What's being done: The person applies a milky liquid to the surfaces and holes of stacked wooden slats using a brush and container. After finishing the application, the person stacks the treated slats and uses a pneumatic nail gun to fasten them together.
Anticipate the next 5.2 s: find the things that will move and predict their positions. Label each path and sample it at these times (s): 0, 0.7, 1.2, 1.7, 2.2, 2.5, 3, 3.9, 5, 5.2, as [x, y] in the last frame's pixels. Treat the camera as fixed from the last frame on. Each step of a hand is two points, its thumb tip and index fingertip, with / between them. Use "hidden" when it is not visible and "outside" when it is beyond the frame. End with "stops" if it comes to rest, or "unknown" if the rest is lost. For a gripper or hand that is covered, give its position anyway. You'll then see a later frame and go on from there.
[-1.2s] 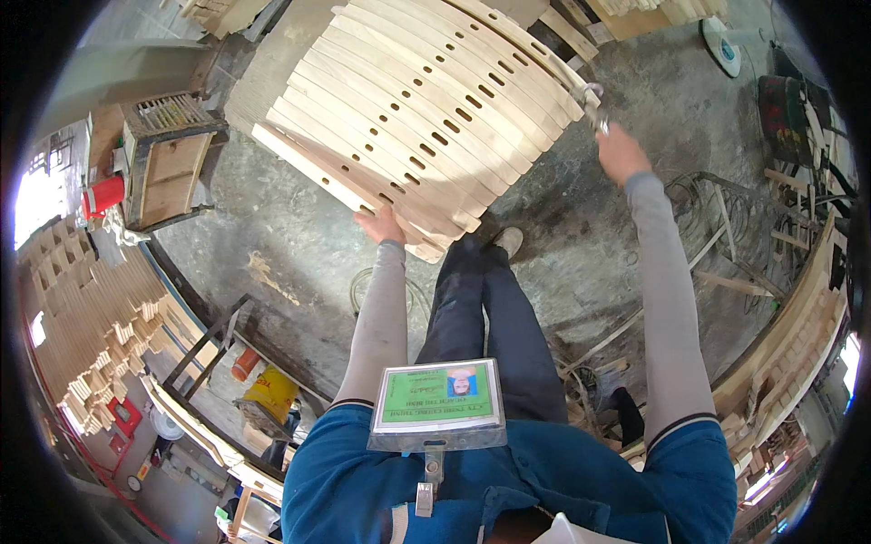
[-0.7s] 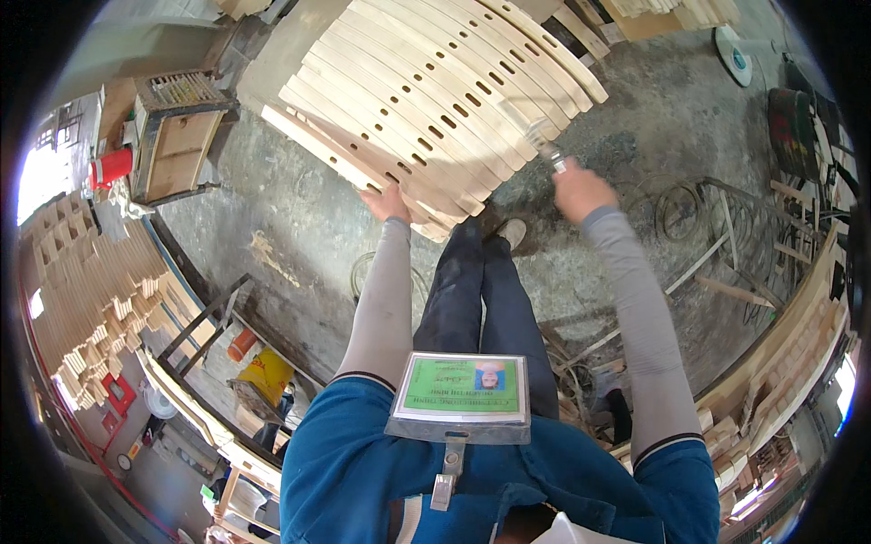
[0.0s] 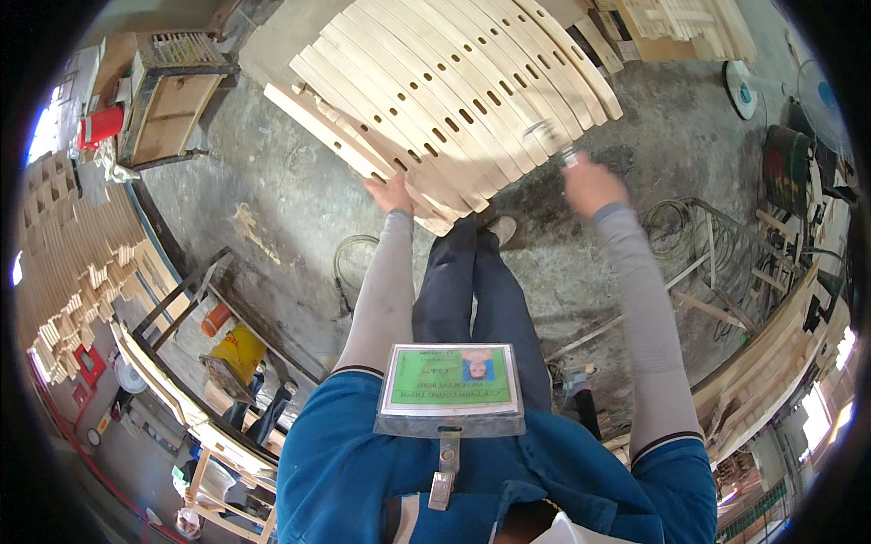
metal air blow gun: [551, 137] [432, 148] [567, 85] [547, 186] [524, 211] [524, 212] [646, 140] [546, 3] stops
curved slotted wooden slat: [351, 156] [353, 152] [351, 157] [353, 89] [373, 70] [373, 70] [373, 70] [373, 70] [393, 59] [393, 73]
bunch of curved slotted slats: [547, 54] [547, 54] [547, 54] [547, 54] [547, 54] [547, 54] [547, 54] [547, 54] [630, 136] [648, 254]
left hand: [401, 173]/[367, 168] [401, 174]/[369, 171] [400, 177]/[366, 171] [392, 140]/[358, 132] [418, 152]/[409, 152] [421, 166]/[417, 164] [426, 142]/[424, 154] [511, 126]/[456, 79] [399, 74]/[368, 61] [401, 95]/[371, 77]
right hand: [572, 173]/[581, 171] [464, 165]/[472, 162] [583, 106]/[589, 110] [566, 218]/[571, 219] [547, 241]/[551, 245] [547, 245]/[550, 245] [649, 154]/[650, 160] [572, 38]/[577, 29] [633, 175]/[629, 139] [647, 259]/[643, 236]

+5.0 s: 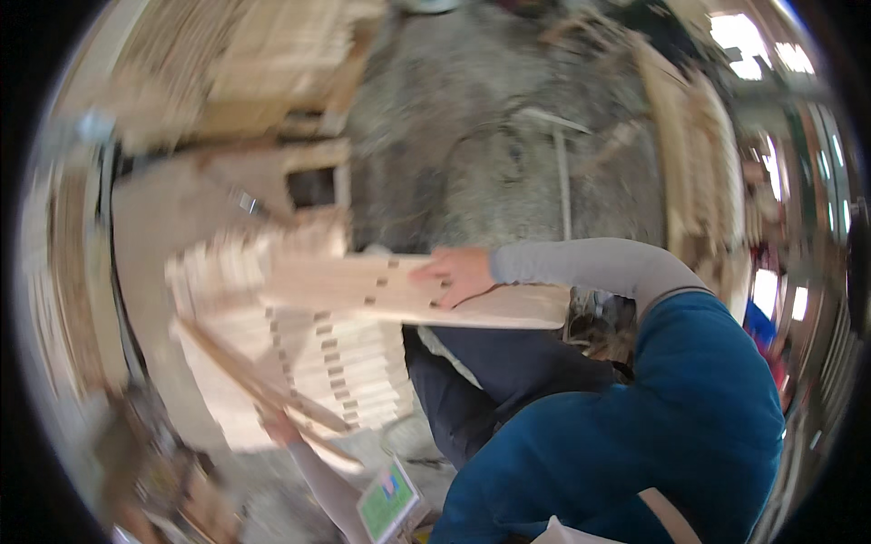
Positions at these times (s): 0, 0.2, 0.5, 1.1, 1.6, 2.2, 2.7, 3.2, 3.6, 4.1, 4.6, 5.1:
curved slotted wooden slat: [259, 392] [277, 413] [313, 383] [689, 244] [734, 298] [734, 305] stops
bunch of curved slotted slats: [408, 290] [519, 334] [625, 386] [754, 379] [729, 331] stops
bunch of curved slotted slats: hidden hidden hidden [684, 478] [684, 478] [684, 478] [684, 478] [684, 478] [684, 478] [674, 468] [687, 452] [680, 438]
left hand: [277, 403]/[254, 412] [300, 426]/[274, 429] [345, 407]/[316, 396] [659, 329]/[673, 262] [745, 308]/[751, 289] [726, 336]/[733, 312] [729, 326]/[730, 300] [733, 315]/[732, 294] [745, 297]/[740, 273] [754, 345]/[763, 323] [746, 406]/[752, 384] [743, 411]/[749, 392]
right hand: [444, 308]/[411, 277] [518, 341]/[499, 316] [626, 388]/[611, 367] [742, 396]/[745, 378] [725, 334]/[728, 334] [730, 331]/[729, 336] [732, 328]/[732, 333] [733, 360]/[739, 363] [691, 467]/[708, 464] [666, 485]/[686, 468] [679, 467]/[699, 448] [672, 459]/[692, 440]

